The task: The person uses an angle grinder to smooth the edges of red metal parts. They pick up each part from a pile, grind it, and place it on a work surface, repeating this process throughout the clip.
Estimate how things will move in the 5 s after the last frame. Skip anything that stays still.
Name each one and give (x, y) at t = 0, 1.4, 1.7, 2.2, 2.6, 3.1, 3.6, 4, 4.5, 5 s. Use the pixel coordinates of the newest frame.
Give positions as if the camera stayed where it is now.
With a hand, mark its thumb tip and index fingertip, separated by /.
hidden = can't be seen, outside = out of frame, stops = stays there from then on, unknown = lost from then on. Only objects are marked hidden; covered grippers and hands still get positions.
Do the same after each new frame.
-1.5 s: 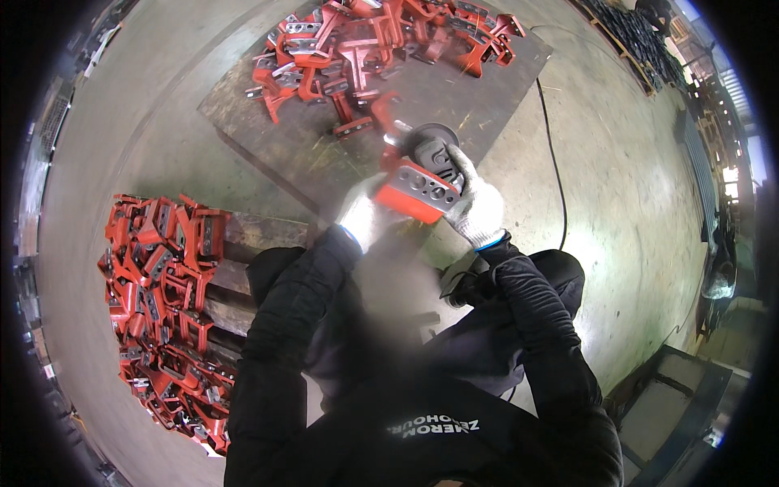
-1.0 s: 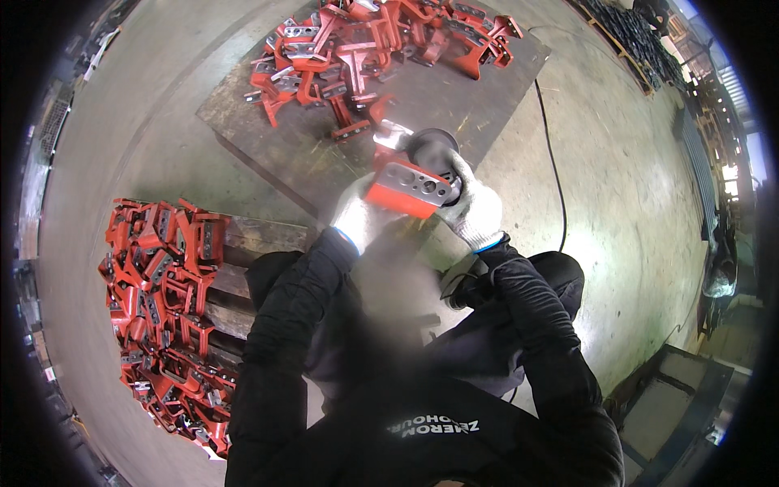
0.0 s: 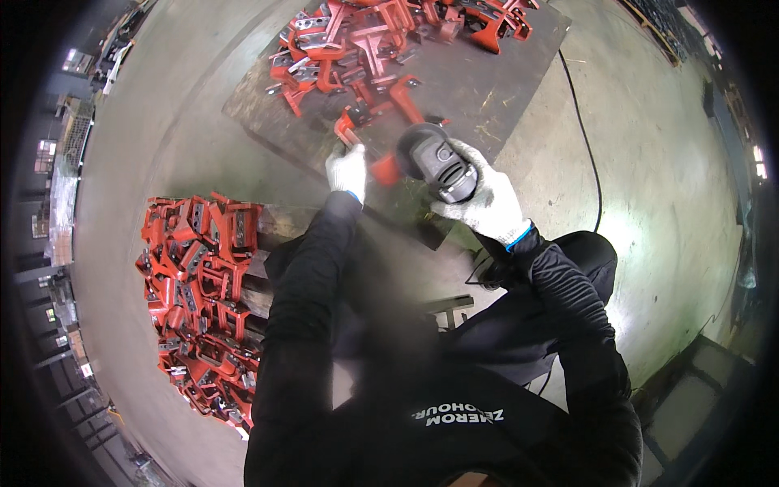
black angle grinder: (458, 185) (474, 192) (463, 189) (465, 181) (469, 182) (483, 177) (505, 186) (484, 217) (451, 194) (457, 226)
red metal bracket with holes: (371, 152) (374, 137) (387, 148) (381, 138) (373, 132) (383, 144) (406, 164) (401, 172) (404, 173) (408, 166)
left hand: (357, 142)/(357, 141) (354, 138)/(367, 137) (374, 143)/(387, 140) (363, 142)/(378, 136) (342, 134)/(360, 134) (353, 138)/(371, 140) (407, 172)/(383, 150) (389, 185)/(376, 156) (390, 180)/(386, 159) (392, 175)/(390, 156)
right hand: (439, 213)/(453, 146) (453, 183)/(473, 140) (439, 175)/(460, 128) (438, 187)/(464, 138) (442, 194)/(469, 140) (457, 172)/(489, 125) (484, 188)/(511, 157) (452, 198)/(475, 163) (417, 164)/(431, 143) (432, 195)/(442, 182)

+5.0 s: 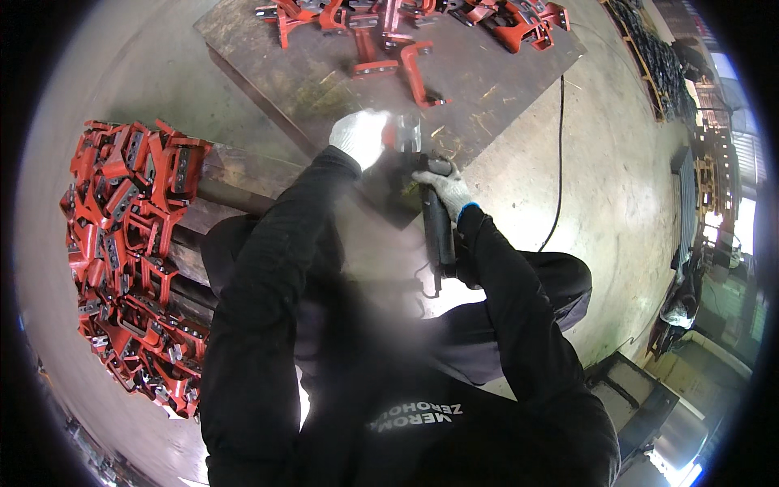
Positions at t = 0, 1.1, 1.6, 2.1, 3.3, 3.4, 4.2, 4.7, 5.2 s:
black angle grinder: (435, 212) (435, 196) (441, 198) (446, 206) (443, 188) (443, 189) (436, 187) (530, 184) (593, 186)
red metal bracket with holes: (399, 135) (406, 133) (406, 137) (421, 133) (416, 133) (413, 131) (414, 133) (396, 130) (505, 29)
left hand: (379, 140)/(383, 119) (390, 142)/(392, 120) (392, 141)/(395, 122) (398, 137)/(399, 122) (388, 128)/(402, 112) (388, 126)/(405, 111) (394, 122)/(409, 114) (383, 140)/(385, 121) outside
right hand: (418, 173)/(427, 161) (422, 175)/(435, 141) (412, 158)/(420, 139) (418, 193)/(442, 158) (417, 172)/(440, 137) (415, 165)/(443, 133) (426, 169)/(436, 138) (538, 148)/(541, 148) (616, 159)/(607, 154)

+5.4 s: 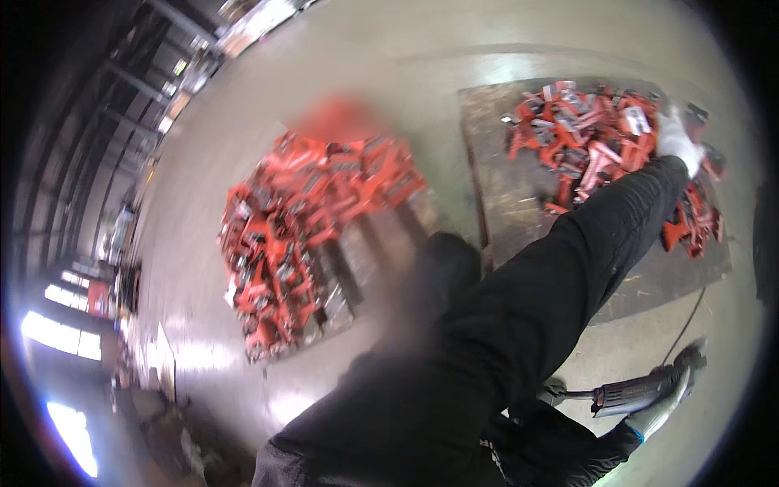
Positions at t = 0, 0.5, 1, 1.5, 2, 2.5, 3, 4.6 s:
black angle grinder: (648, 388) (638, 365) (661, 339) (659, 386) (643, 368) (583, 333) (593, 343) (576, 340)
red metal bracket with holes: hidden hidden hidden hidden (258, 255) (353, 157) (569, 236) (573, 228)
left hand: (699, 152)/(678, 118) (361, 264)/(357, 247) (286, 290)/(277, 289) (270, 275)/(261, 275) (259, 275)/(247, 276) (335, 187)/(328, 160) (549, 237)/(560, 220) (553, 236)/(567, 214)
right hand: (688, 372)/(685, 364) (674, 326)/(673, 311) (686, 307)/(687, 292) (679, 327)/(685, 312) (663, 338)/(666, 334) (598, 304)/(626, 298) (609, 319)/(622, 305) (587, 310)/(614, 296)

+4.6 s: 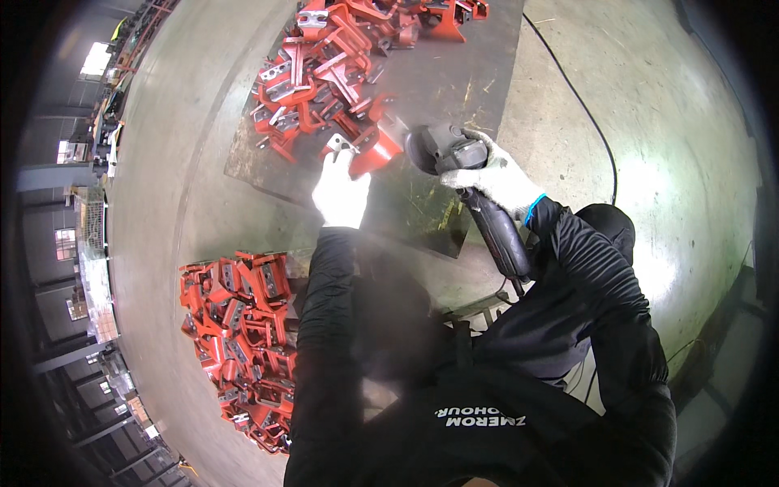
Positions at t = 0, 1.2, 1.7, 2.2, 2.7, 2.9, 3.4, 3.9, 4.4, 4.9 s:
black angle grinder: (478, 200) (480, 203) (478, 197) (479, 198) (477, 199) (481, 205) (482, 193) (484, 192) (472, 183) (468, 163)
red metal bracket with holes: (370, 147) (365, 143) (383, 156) (379, 159) (381, 160) (376, 155) (377, 153) (369, 169) (410, 194) (414, 178)
left hand: (367, 173)/(352, 149) (367, 166)/(342, 145) (380, 173)/(366, 149) (376, 180)/(365, 157) (373, 178)/(368, 154) (371, 176)/(360, 152) (369, 175)/(359, 155) (363, 167)/(345, 154) (393, 182)/(391, 172) (385, 177)/(400, 168)
right hand: (448, 179)/(458, 134) (451, 182)/(463, 138) (450, 171)/(463, 127) (448, 177)/(463, 132) (450, 177)/(460, 132) (451, 185)/(459, 139) (464, 160)/(462, 150) (459, 158)/(468, 129) (448, 157)/(468, 112) (452, 170)/(465, 114)

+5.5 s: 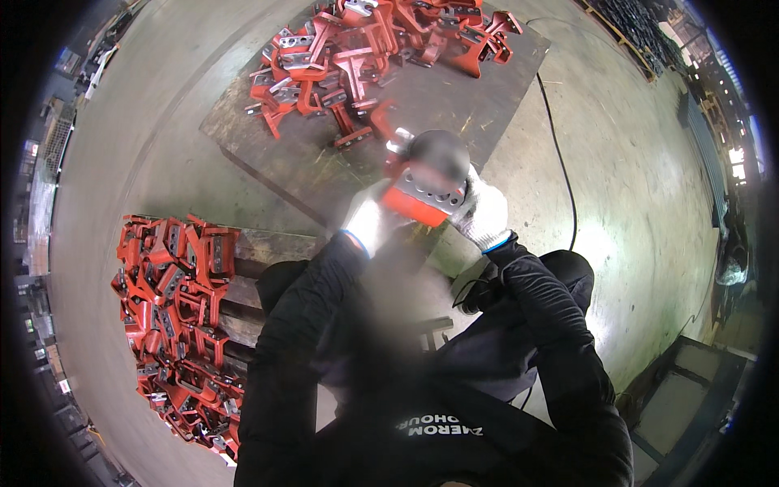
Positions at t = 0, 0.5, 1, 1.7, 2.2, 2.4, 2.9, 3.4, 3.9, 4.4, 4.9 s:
black angle grinder: (455, 191) (454, 188) (452, 190) (463, 189) (438, 211) (444, 209) (453, 223) (460, 225) (445, 198) (455, 203) (460, 203)
red metal bracket with holes: (413, 190) (410, 183) (411, 184) (400, 174) (351, 173) (355, 175) (369, 176) (365, 155) (379, 167) (369, 154) (362, 160)
left hand: (385, 180)/(403, 177) (387, 180)/(405, 177) (394, 181)/(409, 180) (370, 173)/(389, 170) (339, 168)/(327, 163) (343, 166)/(330, 161) (348, 164)/(358, 164) (340, 155)/(355, 152) (371, 165)/(384, 160) (348, 157)/(362, 153) (340, 150)/(358, 153)
right hand: (440, 202)/(456, 153) (442, 204)/(456, 151) (445, 199)/(456, 158) (443, 196)/(464, 154) (421, 229)/(440, 170) (425, 221)/(445, 163) (436, 208)/(452, 159) (442, 203)/(463, 162) (417, 207)/(446, 151) (432, 210)/(462, 160) (438, 212)/(464, 155)

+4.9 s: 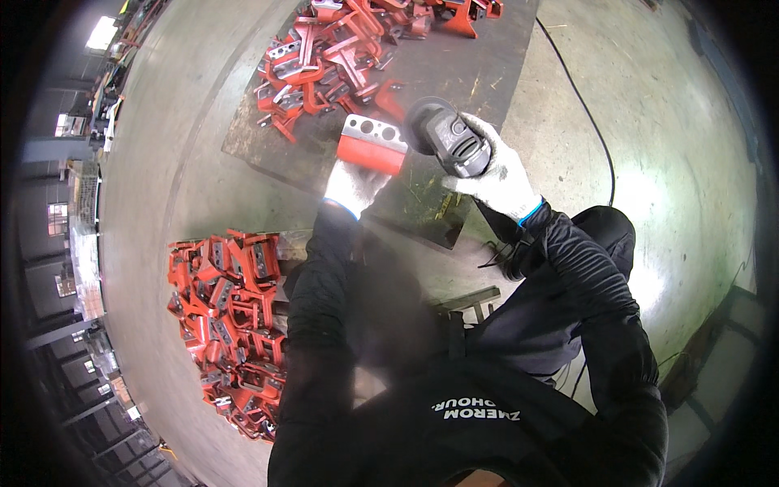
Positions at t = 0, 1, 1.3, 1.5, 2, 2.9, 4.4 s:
black angle grinder: (470, 169) (471, 206) (451, 194) (443, 193) (467, 237) (467, 219) (466, 207)
red metal bracket with holes: (371, 146) (394, 183) (398, 181) (394, 182) (396, 183) (403, 179) (409, 169)
left hand: (347, 141)/(367, 140) (389, 199)/(363, 173) (386, 193)/(375, 172) (385, 193)/(375, 175) (386, 187)/(376, 170) (399, 178)/(389, 164) (401, 180)/(390, 161)
right hand: (448, 182)/(465, 119) (433, 189)/(442, 150) (413, 174)/(417, 147) (405, 174)/(411, 154) (438, 215)/(452, 196) (443, 207)/(452, 171) (438, 198)/(444, 161)

